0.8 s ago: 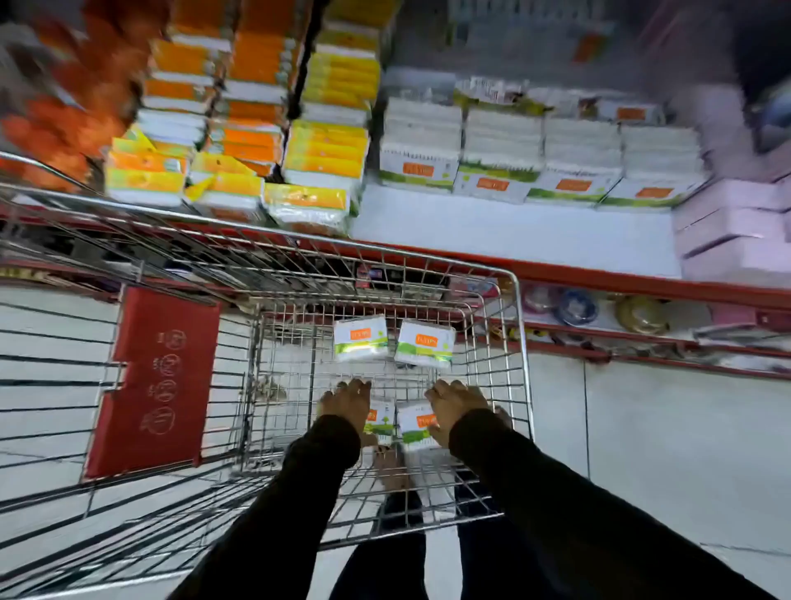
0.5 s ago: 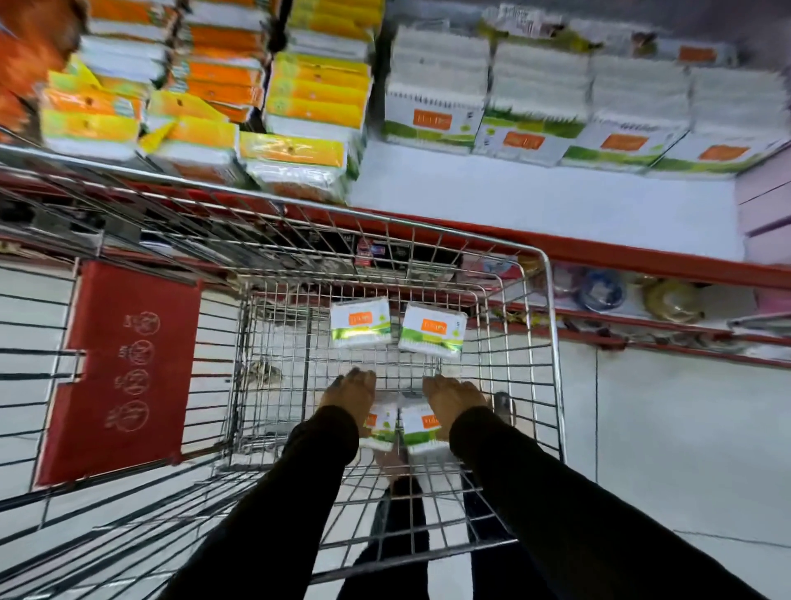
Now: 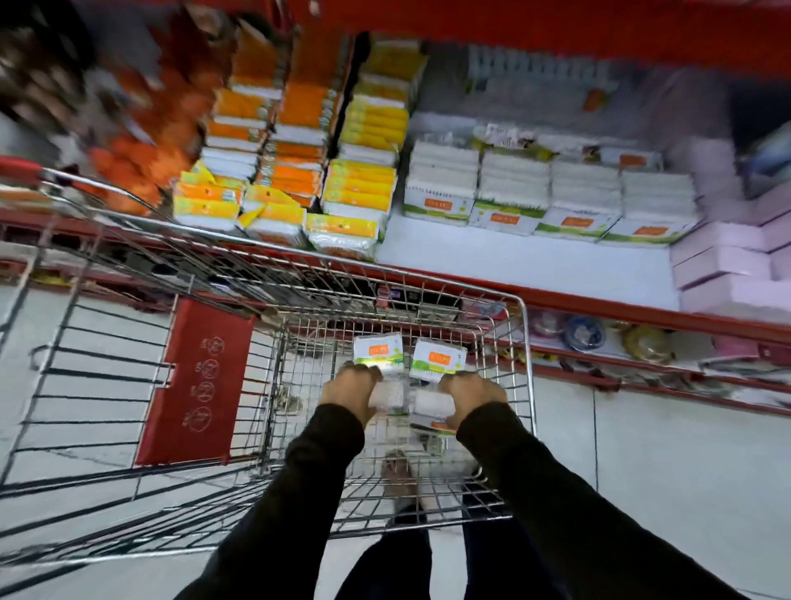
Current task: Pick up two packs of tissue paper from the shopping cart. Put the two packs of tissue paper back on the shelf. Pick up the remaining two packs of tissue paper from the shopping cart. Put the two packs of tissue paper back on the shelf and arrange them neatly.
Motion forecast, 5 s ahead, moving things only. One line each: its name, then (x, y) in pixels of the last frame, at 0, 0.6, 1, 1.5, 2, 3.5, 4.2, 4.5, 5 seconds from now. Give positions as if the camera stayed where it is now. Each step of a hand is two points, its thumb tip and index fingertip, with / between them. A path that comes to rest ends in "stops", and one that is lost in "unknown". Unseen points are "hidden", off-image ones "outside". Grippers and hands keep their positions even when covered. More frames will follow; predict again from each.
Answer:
white and green tissue pack: (382, 395) (449, 249) (455, 242) (440, 241) stops
white and green tissue pack: (434, 409) (528, 260) (503, 250) (514, 253) stops
white and green tissue pack: (378, 353) (378, 353) (378, 353) (378, 353) (391, 362) (582, 315) (605, 267) (620, 261) (595, 247)
white and green tissue pack: (438, 360) (438, 360) (438, 360) (438, 360) (427, 369) (683, 320) (665, 275) (681, 276) (662, 257)
left hand: (375, 406)/(377, 375) (418, 251)/(442, 225) (426, 247)/(452, 213) (394, 358)/(391, 331) (383, 367)/(381, 349) (585, 325)/(598, 274) (596, 269)/(611, 243) (630, 255)/(597, 256) (590, 224)/(573, 253)
right hand: (452, 413)/(441, 386) (551, 275)/(541, 234) (530, 255)/(514, 228) (438, 363)/(448, 341) (450, 374)/(443, 345) (734, 335)/(711, 290) (709, 268)/(690, 251) (713, 264)/(685, 278) (703, 246)/(661, 258)

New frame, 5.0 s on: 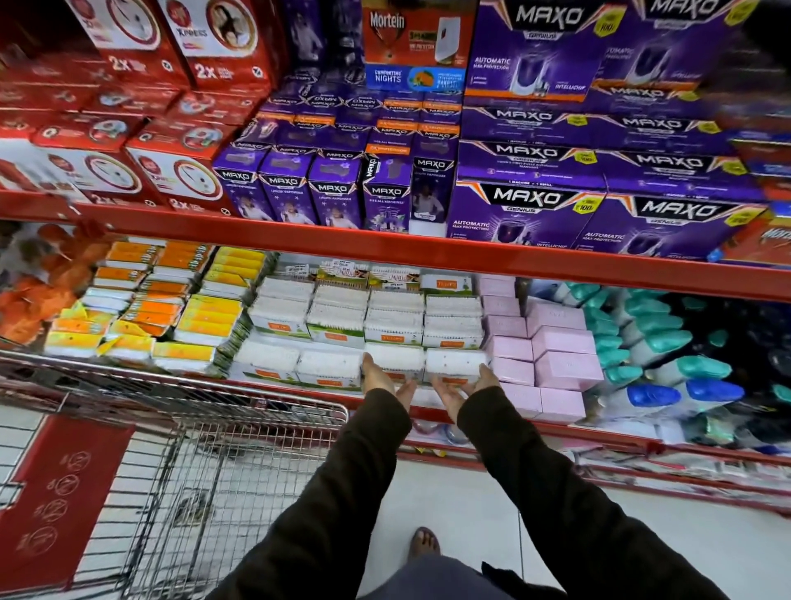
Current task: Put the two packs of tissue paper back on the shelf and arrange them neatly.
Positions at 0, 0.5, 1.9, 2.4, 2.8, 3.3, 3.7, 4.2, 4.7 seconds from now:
white and green tissue pack: (268, 361) (268, 361) (268, 361) (268, 361) (258, 358) (264, 330) (263, 331) (270, 330) (264, 328)
white and green tissue pack: (329, 370) (329, 370) (330, 355) (332, 341) stops
white and green tissue pack: (394, 362) (393, 347) stops
left hand: (373, 348)/(382, 367) (362, 326)/(377, 349) (338, 352)/(342, 359) (343, 334)/(338, 341) (255, 359)/(264, 371) (253, 316)/(266, 341) (266, 318)/(282, 345) (319, 327)/(306, 294) (329, 319)/(315, 284)
right hand: (468, 361)/(454, 369) (462, 355)/(450, 370) (402, 342)/(398, 355) (401, 346)/(397, 358) (368, 342)/(357, 363) (346, 338)/(347, 352) (343, 345)/(345, 353) (334, 330)/(351, 301) (356, 323)/(372, 289)

